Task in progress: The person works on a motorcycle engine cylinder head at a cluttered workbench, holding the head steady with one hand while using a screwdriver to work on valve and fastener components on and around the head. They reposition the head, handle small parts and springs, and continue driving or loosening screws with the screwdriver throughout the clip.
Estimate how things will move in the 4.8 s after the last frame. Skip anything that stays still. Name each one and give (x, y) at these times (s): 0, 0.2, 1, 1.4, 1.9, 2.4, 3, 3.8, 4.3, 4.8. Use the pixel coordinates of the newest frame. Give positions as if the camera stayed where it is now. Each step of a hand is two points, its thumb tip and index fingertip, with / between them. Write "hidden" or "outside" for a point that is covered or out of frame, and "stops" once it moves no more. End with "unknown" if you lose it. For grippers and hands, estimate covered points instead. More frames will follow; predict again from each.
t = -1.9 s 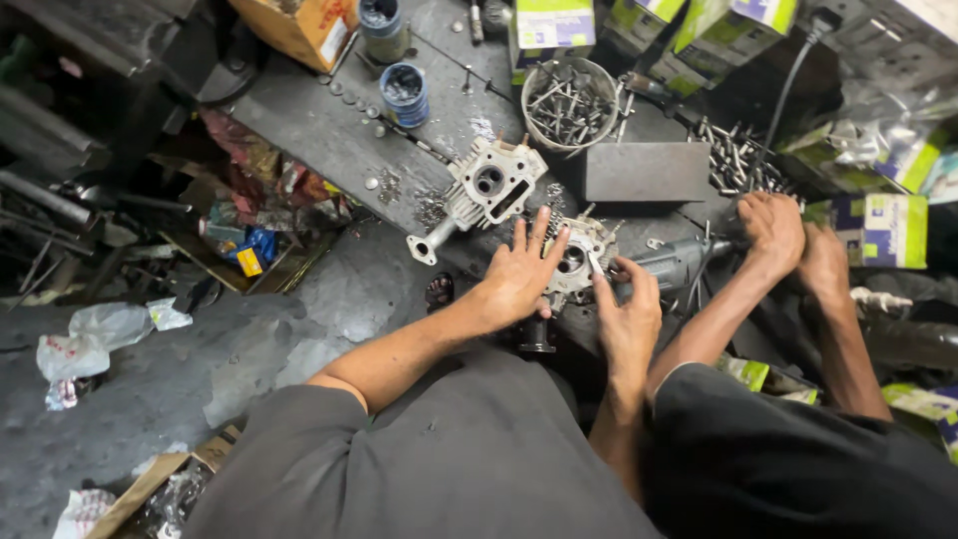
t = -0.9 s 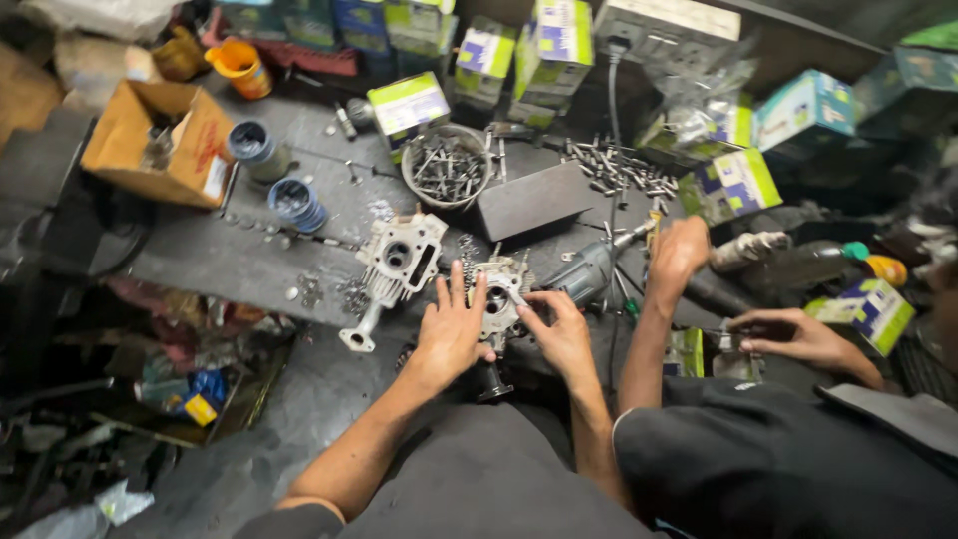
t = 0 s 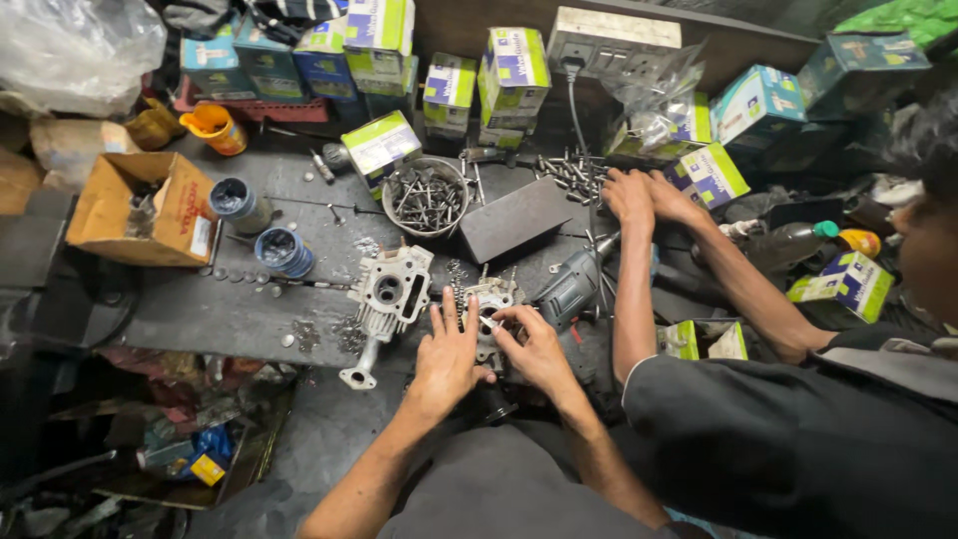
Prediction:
grimy cylinder head with dark intake pipe: (488, 316) (469, 300) (322, 283) (304, 283) (384, 276) (501, 263) (529, 286) (437, 266) (380, 264) (362, 259)
thin white cigarette-like stick: (491, 322) (456, 312) (287, 265) (294, 277) (378, 264) (530, 272) (496, 272) (447, 273) (417, 259) (387, 244)
left hand: (490, 381)/(469, 297) (472, 370)/(450, 284) (310, 312)/(311, 267) (296, 337)/(288, 269) (381, 328)/(371, 264) (494, 309)/(486, 241) (528, 337)/(514, 264) (412, 308)/(403, 240) (361, 306)/(349, 243) (364, 308)/(334, 246)
right hand: (496, 331)/(497, 317) (468, 317)/(470, 303) (293, 269)/(298, 260) (293, 285)/(302, 274) (378, 278)/(385, 268) (529, 278)/(535, 269) (578, 320)/(588, 302) (452, 285)/(456, 273) (388, 269)/(390, 264) (390, 256)/(391, 240)

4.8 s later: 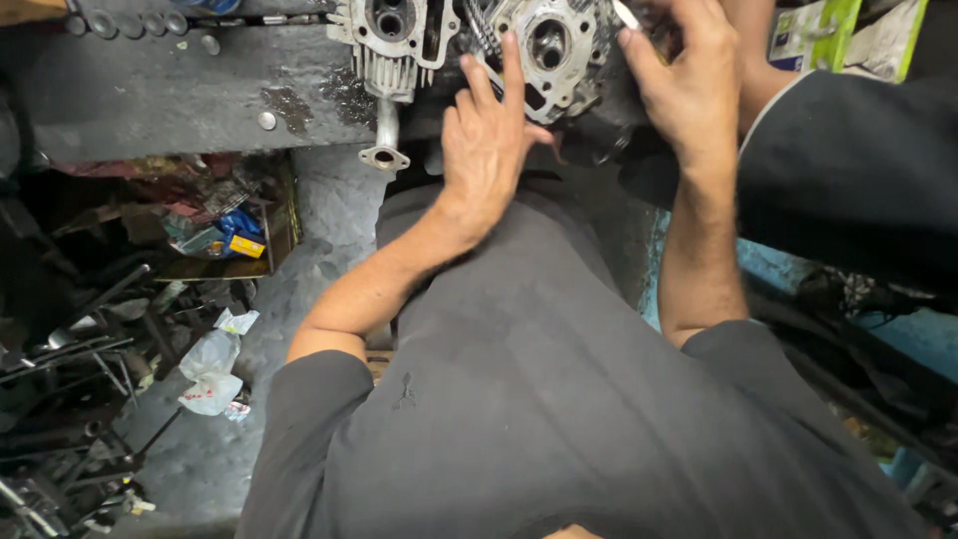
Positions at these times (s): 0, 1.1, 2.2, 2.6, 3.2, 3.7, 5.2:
grimy cylinder head with dark intake pipe: (548, 48) (583, 12) (565, 3) (561, 5) (558, 5) outside (531, 19)
thin white cigarette-like stick: (624, 15) outside hidden hidden hidden hidden hidden
small wooden-handled wire brush: hidden (667, 60) (618, 7) (612, 14) (611, 6) (591, 16) (573, 1)
left hand: (544, 136)/(507, 30) (550, 103)/outside (534, 101)/outside (532, 104)/outside (528, 104)/outside (522, 96)/outside (515, 96)/outside
right hand: (630, 43)/(639, 6) (652, 25)/outside (584, 19)/(590, 11) (577, 32)/(588, 18) (580, 30)/(590, 18) (580, 10)/outside (543, 19)/(557, 12)

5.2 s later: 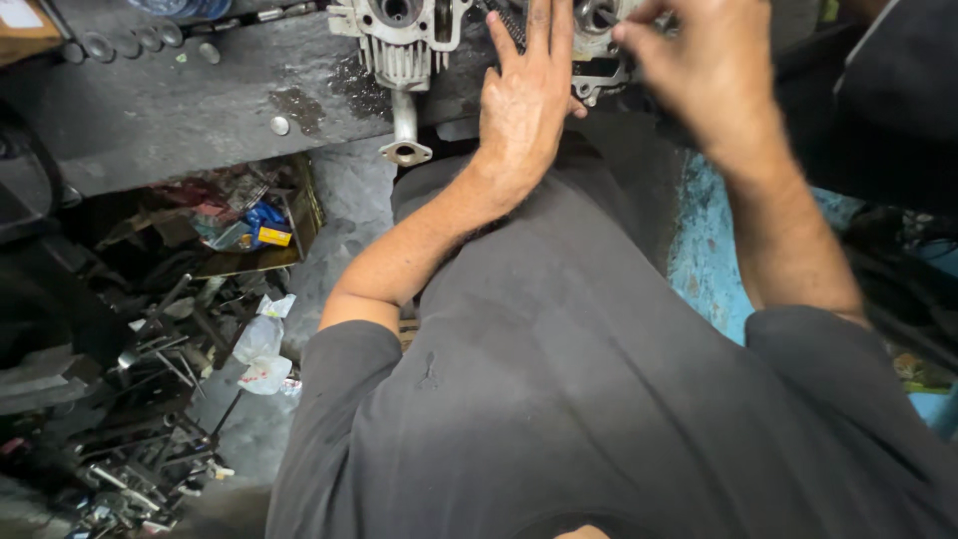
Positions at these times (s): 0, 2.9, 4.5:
grimy cylinder head with dark intake pipe: (594, 30) (602, 14) (604, 53)
left hand: (575, 107)/outside (577, 89)/outside (583, 95)/(574, 21)
right hand: (618, 43)/(634, 34) (660, 4)/outside (654, 52)/(646, 47)

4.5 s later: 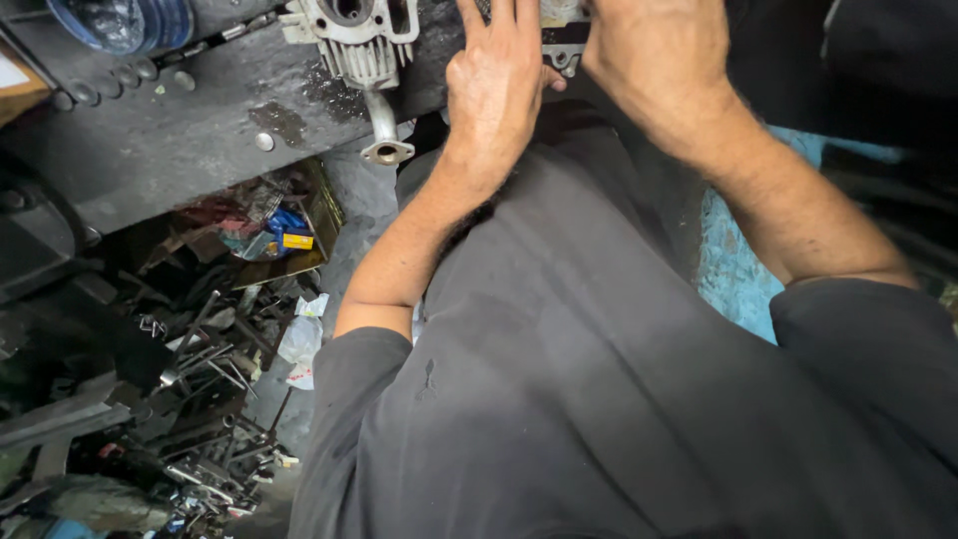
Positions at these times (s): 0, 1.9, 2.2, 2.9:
grimy cylinder head with dark intake pipe: (564, 22) (594, 5) outside outside
left hand: (551, 71)/outside (572, 47)/outside (564, 48)/outside (575, 42)/outside
right hand: (616, 15)/(606, 11) outside unknown

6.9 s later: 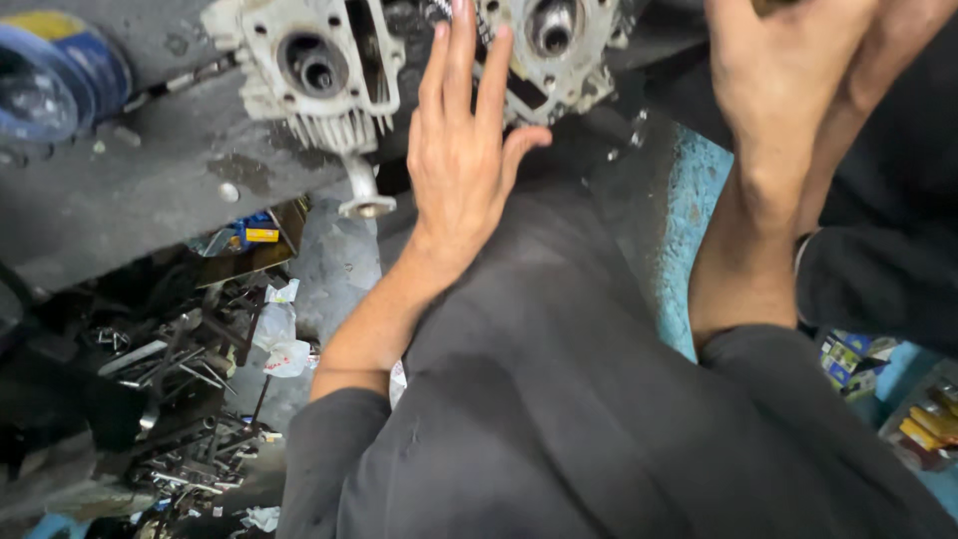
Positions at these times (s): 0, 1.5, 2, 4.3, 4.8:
grimy cylinder head with dark intake pipe: (554, 36) (581, 138) (587, 136) (664, 111) (637, 131)
small wooden-handled wire brush: (771, 6) hidden (653, 141) (290, 134) (290, 134)
yellow utility knife: hidden hidden hidden (903, 89) (780, 143)
left hand: (545, 137)/(498, 36) (567, 213)/(534, 128) (571, 209)/(539, 128) (645, 180)/(623, 86) (626, 201)/(612, 108)
right hand: outside (612, 169)/(620, 164) (617, 168)/(625, 164) (918, 70)/(867, 83) (717, 130)/(711, 152)

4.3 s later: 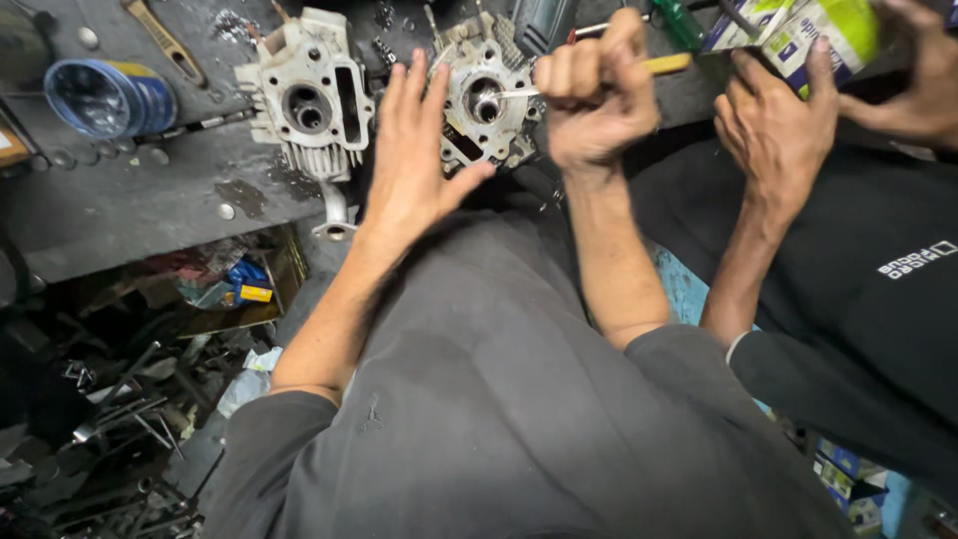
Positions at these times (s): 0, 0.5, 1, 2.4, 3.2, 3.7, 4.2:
grimy cylinder head with dark intake pipe: (485, 102) (475, 124) (478, 120) (477, 120) (474, 120) (473, 106) (472, 112)
yellow utility knife: (629, 72) (536, 100) (563, 102) (564, 177) (541, 192) stops
left hand: (489, 169)/(439, 70) (488, 198)/(439, 92) (490, 195)/(439, 88) (488, 192)/(437, 89) (486, 193)/(434, 96) (481, 183)/(431, 79) (480, 185)/(430, 86)
right hand: (625, 52)/(610, 72) (479, 81)/(490, 108) (509, 73)/(502, 82) (497, 132)/(503, 129) (491, 136)/(501, 136) (490, 117)/(500, 118) (485, 128)/(492, 128)

